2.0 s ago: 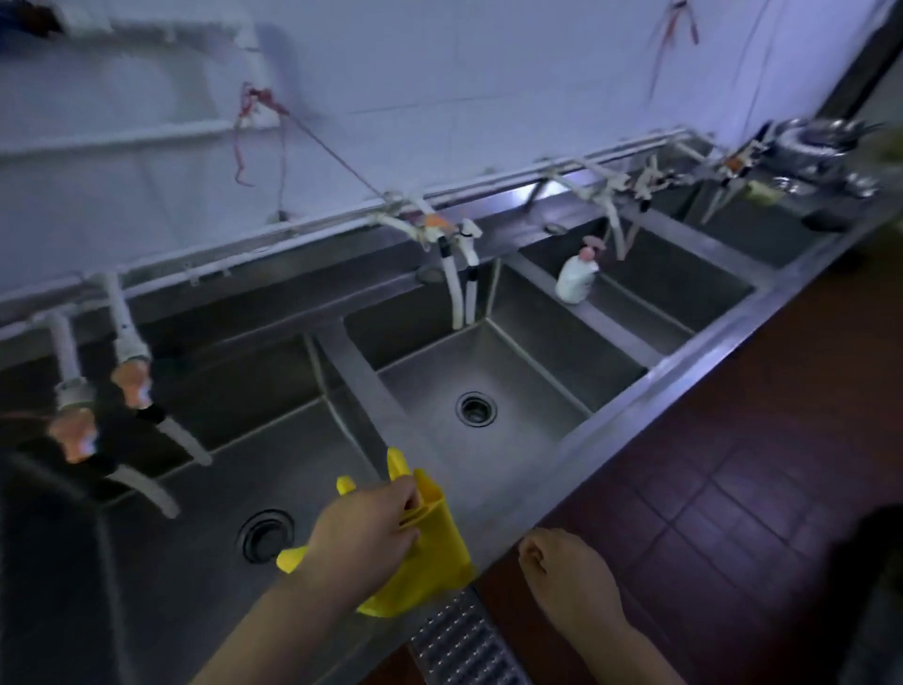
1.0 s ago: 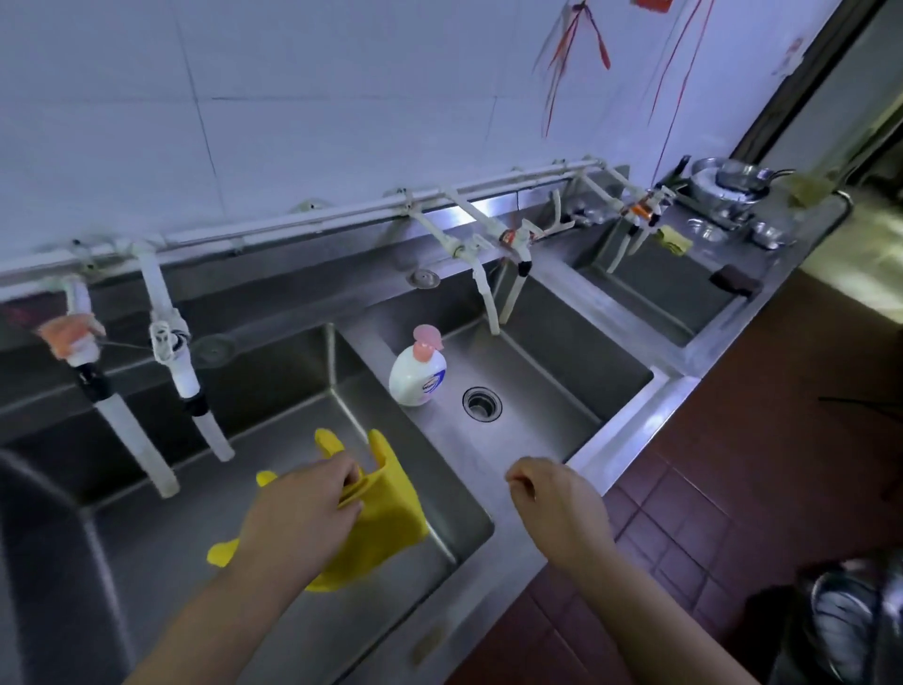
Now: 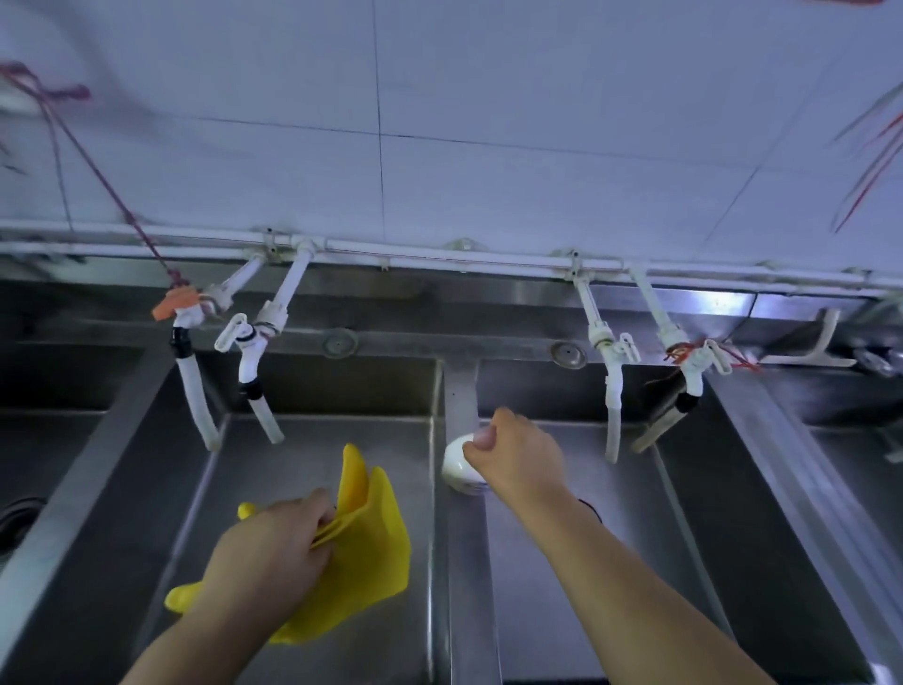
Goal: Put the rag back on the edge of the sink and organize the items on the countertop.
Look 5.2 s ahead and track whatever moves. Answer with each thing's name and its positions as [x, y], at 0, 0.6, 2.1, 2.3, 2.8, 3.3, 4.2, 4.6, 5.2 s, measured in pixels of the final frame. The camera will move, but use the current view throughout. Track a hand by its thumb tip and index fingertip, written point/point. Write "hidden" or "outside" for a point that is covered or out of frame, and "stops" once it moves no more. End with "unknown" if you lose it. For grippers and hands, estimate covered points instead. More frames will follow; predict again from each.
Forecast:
yellow rubber gloves: [353, 558] [541, 597] outside outside outside outside outside outside outside
white soap bottle with pink pump: [464, 462] [662, 649] outside outside outside outside outside stops
left hand: [333, 531]/[325, 531] [550, 573]/[557, 563] outside outside outside outside outside outside outside
right hand: [479, 439]/[492, 436] [731, 643]/[759, 653] outside outside outside outside outside outside outside

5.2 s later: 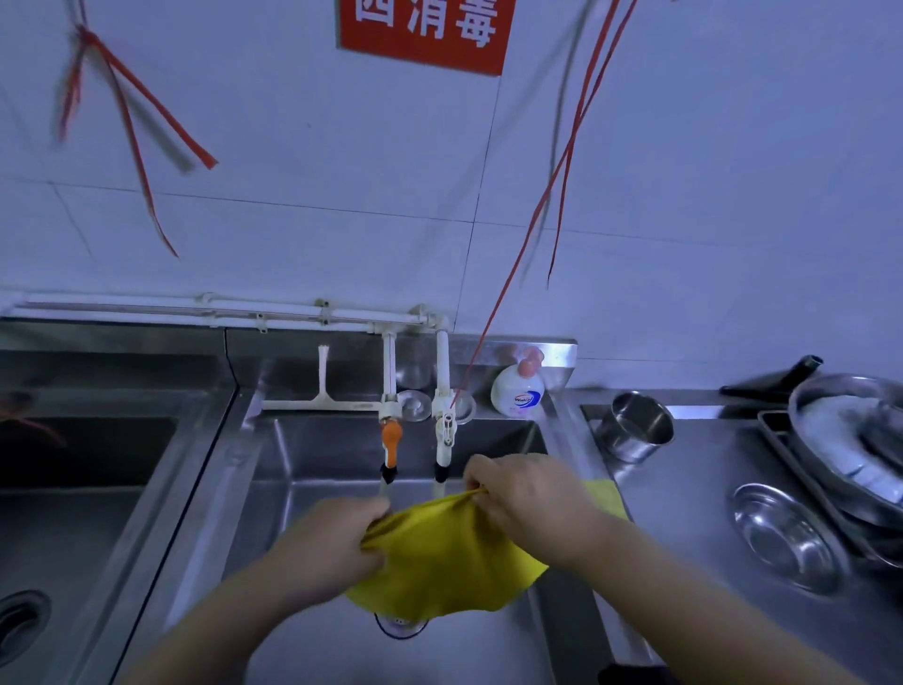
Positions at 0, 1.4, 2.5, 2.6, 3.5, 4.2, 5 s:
yellow rubber gloves: [444, 558] [485, 388] [480, 382] stops
folded yellow-green rag: [607, 497] [607, 497] [607, 497] [607, 497] [571, 446] stops
folded dark brown rag: [642, 677] [642, 677] [642, 677] [642, 677] [642, 677] [642, 677] [660, 671]
left hand: [384, 552]/[377, 541] [474, 335]/[485, 334] [537, 514]/[549, 499] [544, 512]/[550, 500] [554, 460]/[543, 454] [586, 617]/[585, 605] [614, 639]/[614, 629]
right hand: [472, 484]/[468, 477] [517, 362]/[520, 362] [636, 543]/[624, 534] [631, 527]/[624, 516] [601, 446]/[599, 432] [653, 578]/[637, 572] [664, 621]/[663, 613]

